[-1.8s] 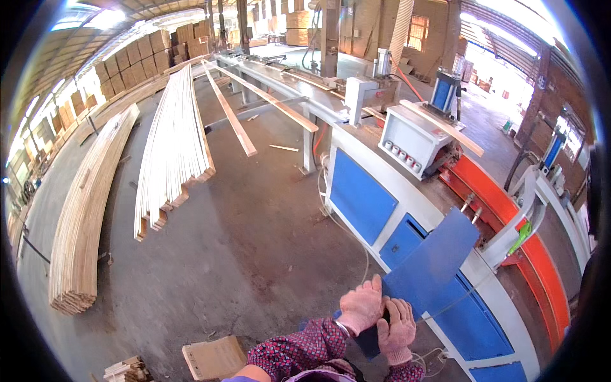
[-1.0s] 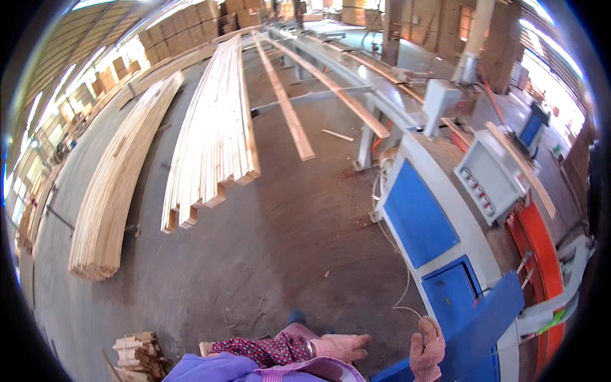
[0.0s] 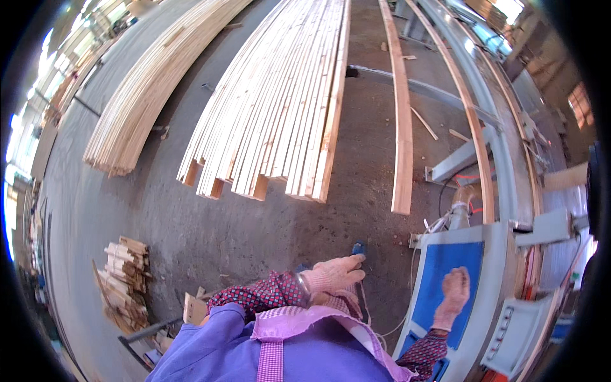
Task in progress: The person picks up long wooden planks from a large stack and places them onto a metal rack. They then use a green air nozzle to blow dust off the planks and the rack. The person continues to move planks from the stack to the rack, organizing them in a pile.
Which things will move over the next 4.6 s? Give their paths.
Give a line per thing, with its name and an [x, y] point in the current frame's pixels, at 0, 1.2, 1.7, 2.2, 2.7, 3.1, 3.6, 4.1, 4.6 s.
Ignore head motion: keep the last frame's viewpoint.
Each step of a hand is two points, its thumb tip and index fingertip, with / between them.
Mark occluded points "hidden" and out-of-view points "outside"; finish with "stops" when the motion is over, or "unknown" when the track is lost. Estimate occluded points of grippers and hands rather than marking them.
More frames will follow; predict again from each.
long wooden plank: [402, 100] [418, 63] [417, 64] [393, 66] [360, 66] [357, 73] [353, 80] [347, 78] [356, 81]
long wooden plank: [468, 103] [425, 73] [416, 72] [392, 73] [369, 70] [369, 75] [363, 82] [357, 77] [365, 78]
left hand: [361, 274]/[362, 258] [402, 192]/[390, 192] [412, 198]/[391, 182] [372, 223]/[364, 199] [362, 257]/[346, 235] [375, 212]/[356, 193] [370, 189]/[348, 174] [362, 180]/[340, 174] [373, 242]/[358, 223]
right hand: [460, 275]/[460, 267] [404, 203]/[409, 214] [399, 217]/[401, 203] [373, 123]/[373, 126] [357, 151]/[363, 154] [362, 111]/[364, 117] [351, 91]/[353, 100] [345, 88]/[347, 98] [343, 83]/[345, 92]

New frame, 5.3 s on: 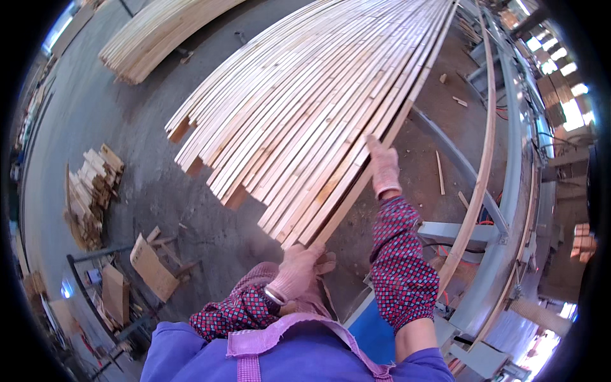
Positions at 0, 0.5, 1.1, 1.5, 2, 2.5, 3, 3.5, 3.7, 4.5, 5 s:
long wooden plank: [390, 119] [394, 101] [394, 101] [394, 101] [394, 101] [394, 101] [394, 101] [394, 101] [394, 101] hidden hidden
long wooden plank: [401, 119] [401, 105] [401, 105] [401, 105] [401, 105] [401, 105] [401, 105] [401, 105] [401, 105] hidden hidden
long wooden plank: [489, 143] [489, 143] [479, 175] [463, 160] [466, 154] [464, 127] [439, 119] [432, 112] [425, 106] [407, 114] [408, 118]
left hand: [320, 243]/[323, 245] [309, 230]/[318, 232] [304, 224]/[314, 234] [301, 225]/[312, 233] [350, 300]/[331, 259] [339, 300]/[324, 275] [337, 284]/[326, 263] [340, 281]/[332, 261] [338, 280]/[330, 263] [328, 272]/[326, 263] [343, 257]/[339, 257]
right hand: [368, 137]/[373, 145] [362, 194]/[384, 187] [411, 274]/[404, 272] [361, 264]/[355, 261] [391, 219]/[385, 209] [395, 190]/[400, 184] [379, 178]/[390, 171] [385, 154]/[397, 153] [389, 137]/[398, 141] [396, 114]/[398, 131] [386, 136]/[380, 145]

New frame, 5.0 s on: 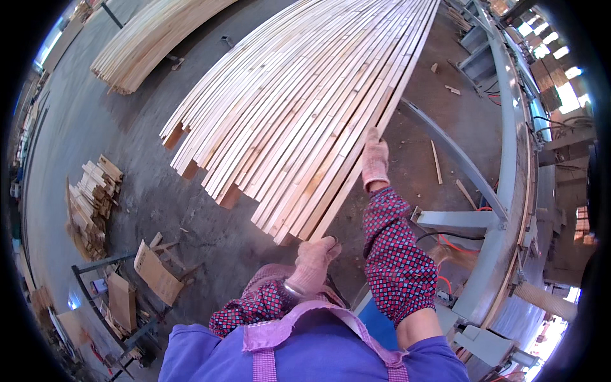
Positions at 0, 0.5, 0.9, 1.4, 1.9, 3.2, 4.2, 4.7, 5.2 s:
long wooden plank: [531, 162] [531, 162] [531, 162] [463, 169] [414, 158] [406, 106] [406, 102] [399, 112] [398, 110]
left hand: [337, 249]/[333, 250] [342, 242]/[331, 204] [330, 231]/[332, 193] [338, 243]/[345, 205] [340, 258]/[343, 259] [317, 246]/[331, 248] [318, 241]/[329, 243] [312, 242]/[326, 248] [347, 238]/[344, 201]
right hand: [373, 127]/[369, 136] [344, 169]/[346, 169] [355, 197]/[364, 192] [426, 252]/[426, 252] [367, 230]/[365, 222] [360, 160]/[372, 153] [360, 147]/[372, 148] [364, 138]/[380, 149] [350, 165]/[352, 167]

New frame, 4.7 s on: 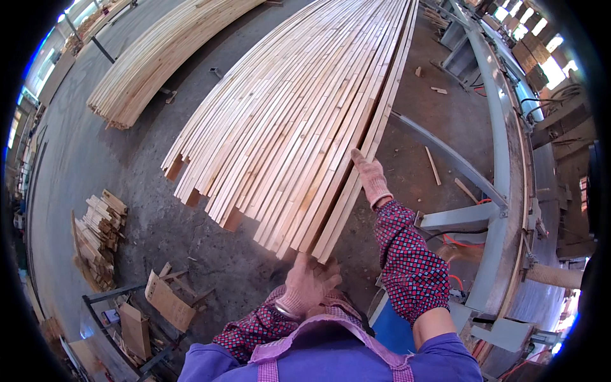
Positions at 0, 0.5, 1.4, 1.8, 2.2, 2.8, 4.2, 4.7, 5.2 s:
long wooden plank: [384, 121] [388, 121] hidden hidden hidden hidden hidden [400, 95] [400, 95]
long wooden plank: [525, 153] [525, 153] [525, 153] [525, 153] [525, 153] [525, 153] [525, 153] [462, 200] [433, 176]
left hand: [313, 255]/[328, 260] [346, 248]/[339, 213] [326, 229]/[321, 182] [324, 212]/[327, 166] [328, 217]/[325, 171] [343, 222]/[337, 179] [339, 223]/[334, 177] [343, 229]/[341, 184] [298, 248]/[305, 245]
right hand: [353, 151]/[371, 160] [343, 179]/[345, 180] [346, 289]/[341, 292] [340, 298]/[331, 302] [326, 297]/[322, 300] [304, 303]/[302, 300] [343, 300]/[335, 299] [440, 305]/[431, 298] [395, 284]/[392, 278]

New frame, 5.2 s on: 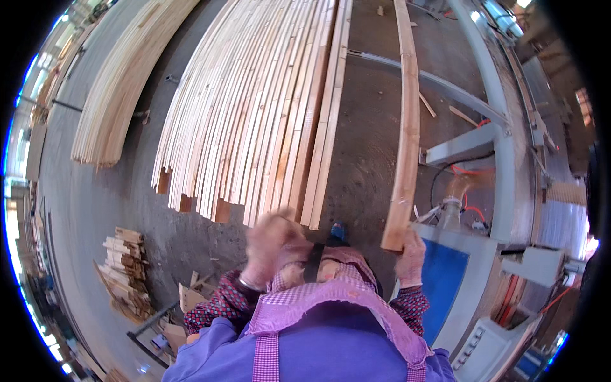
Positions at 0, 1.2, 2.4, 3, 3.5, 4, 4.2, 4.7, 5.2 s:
long wooden plank: [411, 105] [367, 81] [357, 59] [347, 33] [354, 24] [387, 30] [383, 35] [380, 38] [358, 94]
left hand: [285, 222]/[293, 216] [323, 229]/[339, 218] [346, 256]/[347, 243] [339, 208]/[325, 175] [336, 215]/[326, 176] [366, 233]/[365, 197] [387, 234]/[376, 198] [394, 233]/[378, 211] [357, 246]/[346, 239]
right hand: [406, 231]/[403, 225] [349, 98]/[358, 112] [335, 100]/[353, 108] [324, 75]/[346, 83] [334, 72]/[342, 84] [367, 92]/[365, 100] [369, 100]/[368, 107] [377, 111]/[374, 120] [356, 74]/[363, 80]

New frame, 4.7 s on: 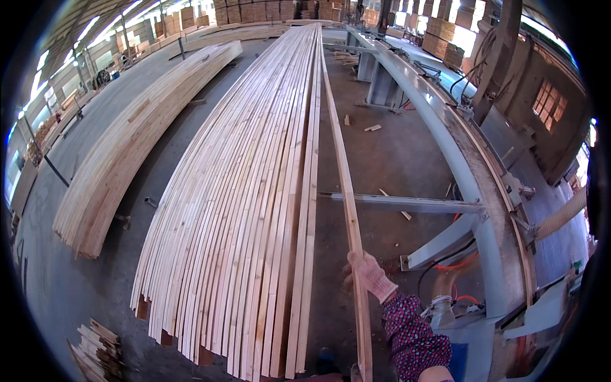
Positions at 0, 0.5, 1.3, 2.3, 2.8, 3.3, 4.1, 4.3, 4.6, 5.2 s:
long wooden plank: [347, 186] [332, 245] [317, 248] [321, 235] [324, 182] stops
long wooden plank: [492, 162] [492, 162] [492, 162] [492, 162] [492, 162] [388, 199] [369, 180] [374, 183] [355, 176] [352, 180]
left hand: [382, 361]/[363, 344] [345, 379]/[334, 372] [333, 364]/[331, 363] [334, 370]/[320, 373] [321, 367]/[322, 368] outside/[337, 359] [391, 295]/[372, 286] [384, 290]/[378, 282] [372, 277]/[367, 272] [368, 294]/[360, 287]
right hand: [350, 252]/[348, 259] [326, 215]/[333, 217] [306, 220]/[316, 227] [313, 240]/[321, 245] [325, 314]/[338, 298] [397, 327]/[385, 328] outside/[373, 367] outside/[376, 364] [358, 372]/[370, 353] outside/[362, 364]

